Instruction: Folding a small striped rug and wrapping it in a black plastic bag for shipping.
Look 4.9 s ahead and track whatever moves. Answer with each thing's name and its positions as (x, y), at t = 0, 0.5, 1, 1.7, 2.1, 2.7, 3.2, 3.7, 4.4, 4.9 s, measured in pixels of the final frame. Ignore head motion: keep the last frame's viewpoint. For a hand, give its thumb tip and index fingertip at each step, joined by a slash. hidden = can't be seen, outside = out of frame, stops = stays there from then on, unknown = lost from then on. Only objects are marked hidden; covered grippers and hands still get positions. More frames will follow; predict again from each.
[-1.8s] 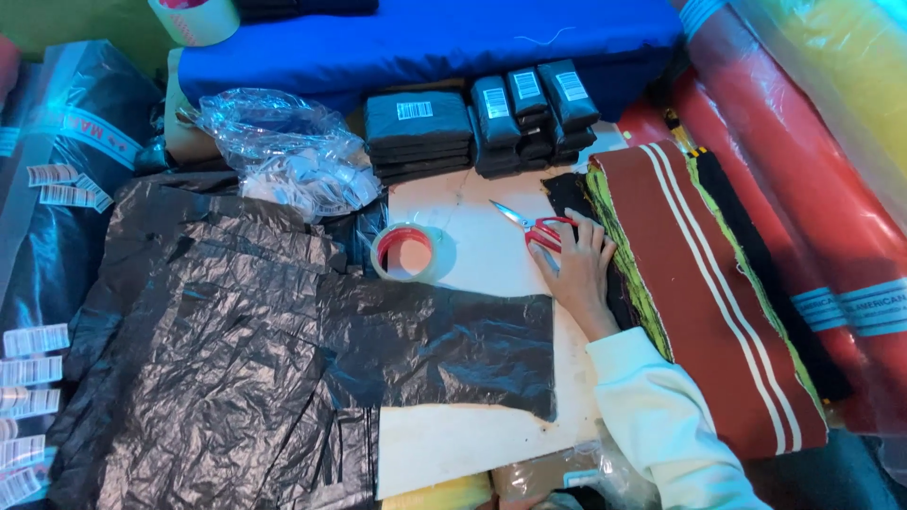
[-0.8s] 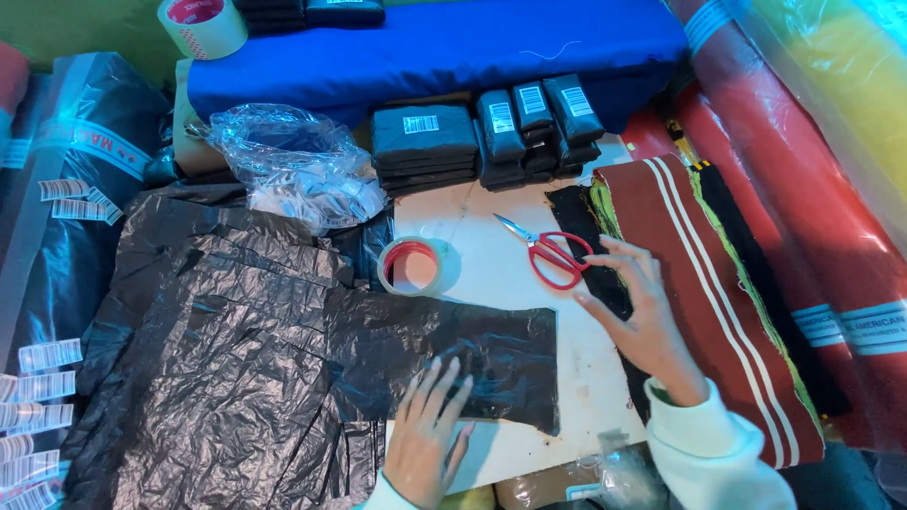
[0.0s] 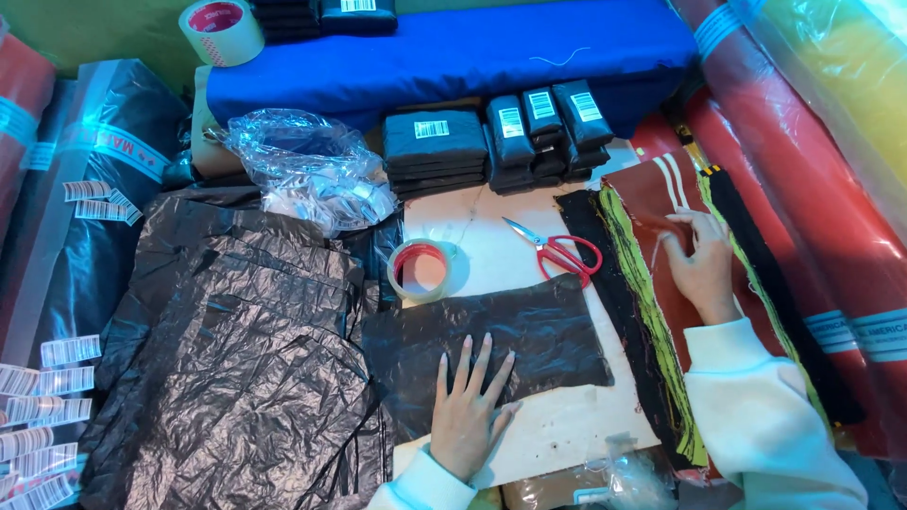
brown rug with white stripes: (677, 262) (680, 264) (679, 265) (685, 282) (586, 389) (594, 382) (535, 342) (528, 343) (548, 337) (508, 350)
narrow black plastic sheet: (485, 354) (407, 375) stops
left hand: (522, 404)/(513, 353) (522, 404)/(513, 354) (520, 407)/(511, 357) (512, 402)/(518, 365) (454, 341)/(467, 328) (425, 367)/(425, 344) (389, 358)/(376, 362) (378, 360)/(375, 359) (390, 359)/(376, 358) (459, 351)/(464, 364)
right hand: (667, 231)/(670, 217) (648, 241)/(669, 218) (639, 244)/(671, 221) (694, 253)/(696, 250) (624, 383)/(629, 336) (716, 373)/(726, 372) (655, 290)/(675, 269) (653, 326)/(682, 313) (696, 295)/(712, 307) (524, 358)/(521, 307)

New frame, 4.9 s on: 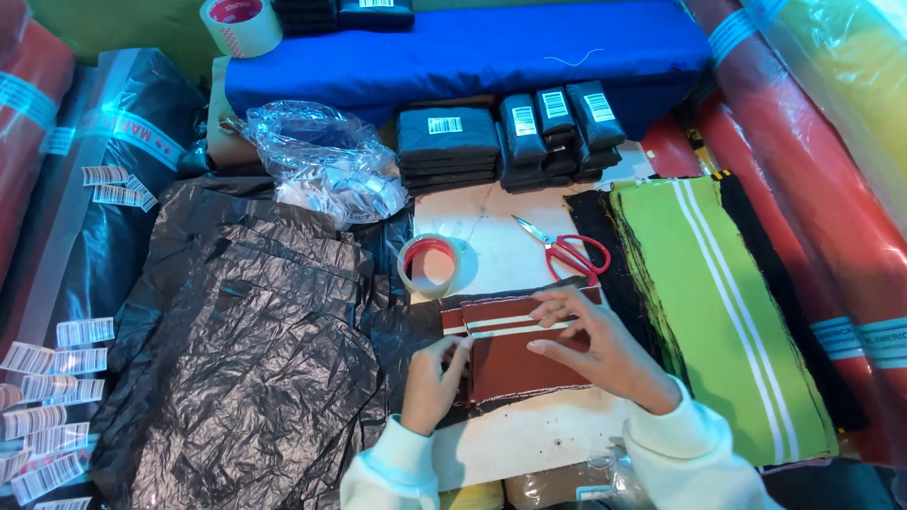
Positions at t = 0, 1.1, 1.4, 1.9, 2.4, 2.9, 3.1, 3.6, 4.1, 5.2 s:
left hand: (468, 342)/(472, 356) (460, 361)/(459, 333) (478, 358)/(487, 315) (536, 369)/(525, 314) (550, 379)/(545, 318) (526, 336)/(528, 323) (521, 325)/(517, 319) (515, 337)/(520, 324) (522, 356)/(524, 321) (478, 336)/(468, 325)
right hand: (534, 350)/(533, 300) (540, 376)/(551, 305) (542, 367)/(547, 307) (535, 367)/(534, 315) (588, 356)/(606, 325) (550, 367)/(558, 333) (528, 376)/(531, 342) (533, 355)/(526, 333) (525, 366)/(523, 322) (513, 383)/(507, 347)

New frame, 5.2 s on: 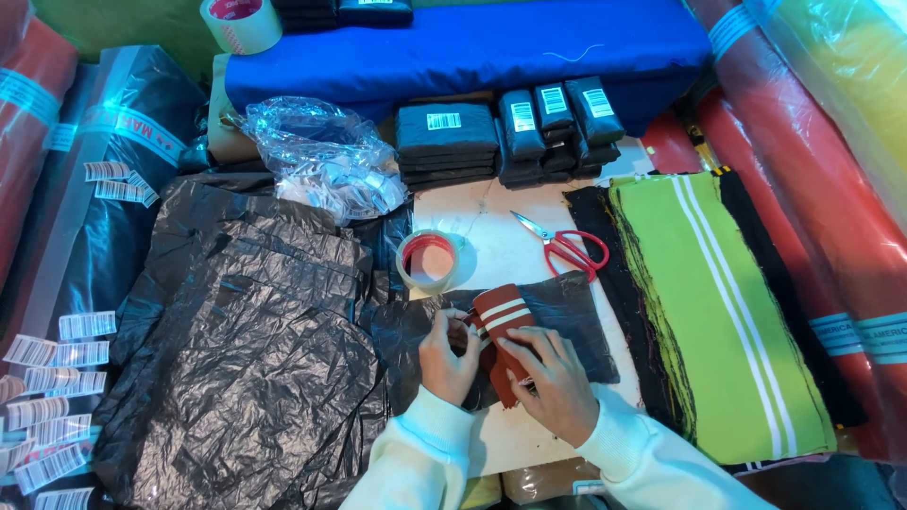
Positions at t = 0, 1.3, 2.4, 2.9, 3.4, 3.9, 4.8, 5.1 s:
brown rug with white stripes: (507, 337) (528, 347) (511, 357) (505, 346) (501, 346) (501, 348) stops
left hand: (475, 331)/(465, 320) (520, 358)/(519, 340) (502, 345)/(493, 329) (475, 326)/(476, 313) (467, 322)/(470, 322) (468, 326)/(467, 320) (471, 355)/(466, 335) (474, 349)/(470, 327)
right hand: (510, 378)/(503, 342) (513, 361)/(515, 334) (540, 357)/(541, 306) (527, 333)/(526, 320) (518, 329)/(521, 319) (528, 327)/(531, 316) (518, 354)/(520, 332) (513, 348)/(513, 319)

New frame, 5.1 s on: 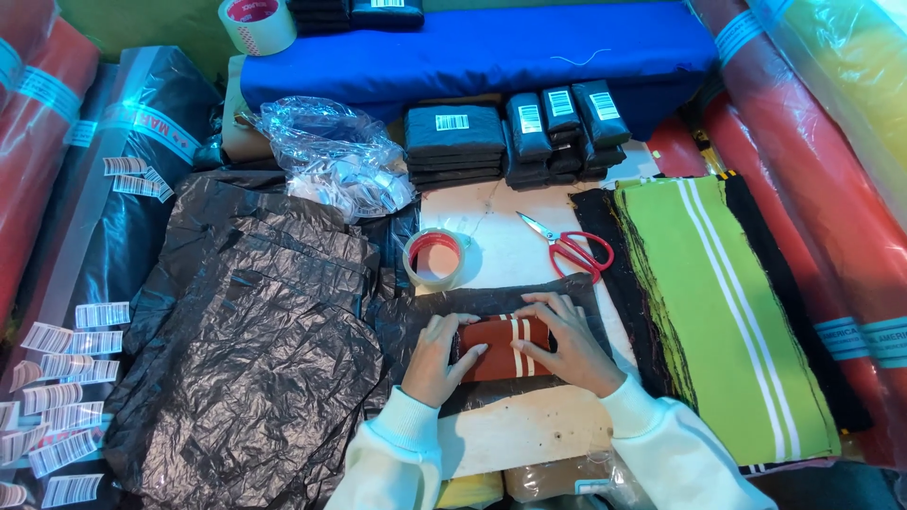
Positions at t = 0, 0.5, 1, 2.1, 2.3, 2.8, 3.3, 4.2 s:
brown rug with white stripes: (505, 348) (531, 368) (556, 358) (572, 313) stops
narrow black plastic sheet: (485, 388) (470, 345) (419, 362) (295, 341) (285, 341) (162, 297) (243, 314) (268, 316)
wide black plastic sheet: hidden hidden hidden hidden (340, 317) (317, 319) (355, 335) (494, 364)
left hand: (478, 343)/(475, 322) (425, 339)/(407, 303) (329, 371)/(314, 345) (347, 387)/(306, 347) (298, 373)/(298, 360) (184, 359)/(174, 359) (289, 366)/(251, 371) (322, 348)/(301, 320)
right hand: (516, 343)/(517, 315) (546, 377)/(543, 353) (572, 363)/(560, 329) (394, 337)/(396, 326) (364, 350)/(378, 339) (376, 321)/(389, 318) (427, 343)/(423, 343) (603, 296)/(580, 293)

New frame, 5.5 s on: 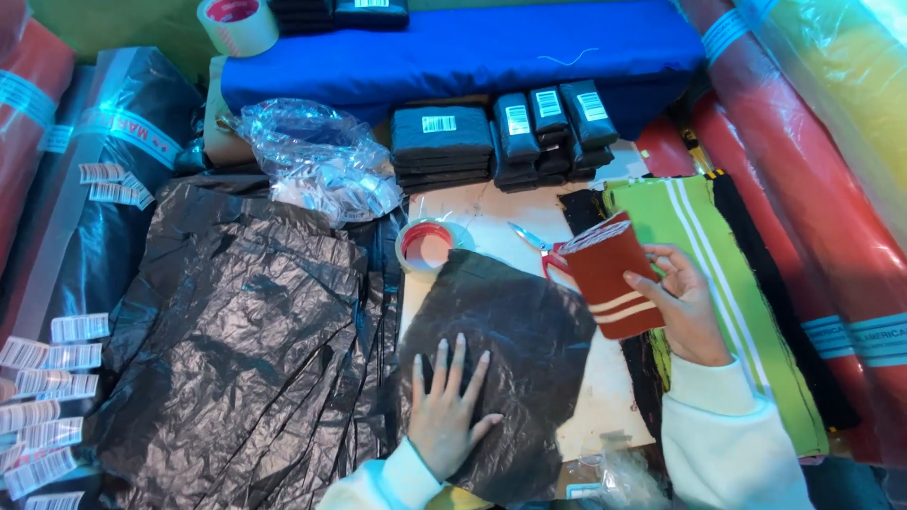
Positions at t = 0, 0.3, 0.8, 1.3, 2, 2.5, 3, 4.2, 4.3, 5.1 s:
brown rug with white stripes: (612, 278) (590, 296) (509, 351) (517, 348) (516, 347) (513, 316) (508, 312) (504, 390) (507, 381) (518, 343)
wide black plastic sheet: (496, 368) (523, 370) (502, 394) (494, 414) stops
left hand: (504, 416)/(489, 354) (488, 409)/(508, 340) (443, 382)/(447, 320) (447, 367)/(456, 319) (500, 414)/(508, 388) (487, 349)/(456, 308) (481, 347)/(480, 326) (478, 358)/(465, 331) (467, 354)/(454, 346) (488, 362)/(498, 349)
right hand: (634, 275)/(640, 253) (606, 291)/(606, 265) (505, 371)/(499, 344) (530, 324)/(525, 315) (525, 300)/(523, 283) (537, 323)/(523, 317) (508, 289)/(506, 272) (549, 419)/(535, 425) (556, 395)/(548, 407) (564, 329)/(570, 281)

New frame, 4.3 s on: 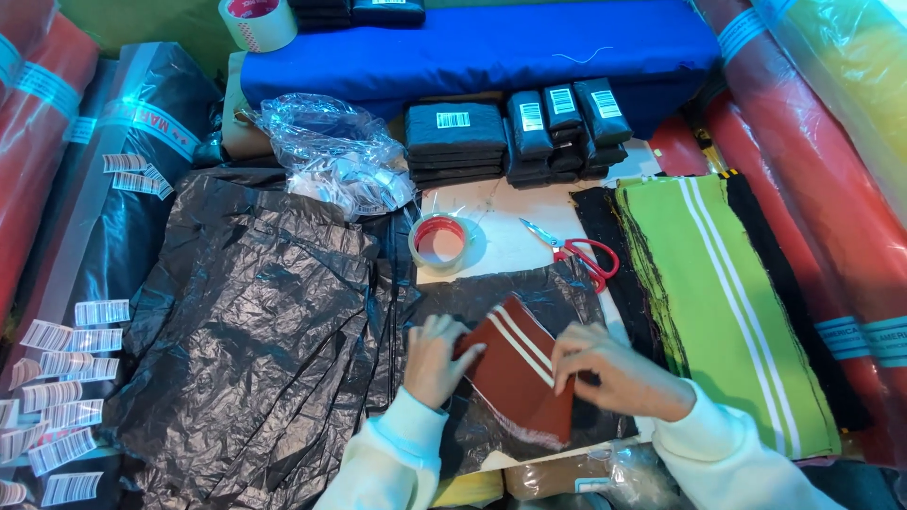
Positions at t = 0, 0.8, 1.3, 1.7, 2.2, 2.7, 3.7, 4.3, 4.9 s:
brown rug with white stripes: (519, 371) (530, 334) (511, 344) (507, 343) (521, 342) (517, 340) (518, 346) (507, 344) (509, 348)
wide black plastic sheet: (517, 368) (517, 368) (517, 368) (517, 368) (517, 368) (517, 368) (517, 368) (529, 395) (536, 399)
left hand: (478, 345)/(466, 337) (499, 352)/(510, 340) (479, 330)/(488, 323) (491, 353)/(506, 341) (494, 355)/(506, 339) (490, 338)/(499, 315) (498, 364)/(501, 322) (471, 337)/(469, 308) (480, 333)/(481, 316)
right hand: (568, 386)/(559, 397) (576, 321)/(583, 274) (529, 330)/(512, 316) (515, 354)/(507, 316) (542, 333)/(544, 307) (535, 341)/(522, 327) (531, 356)/(517, 319) (521, 352)/(506, 321) (523, 320)/(512, 294)

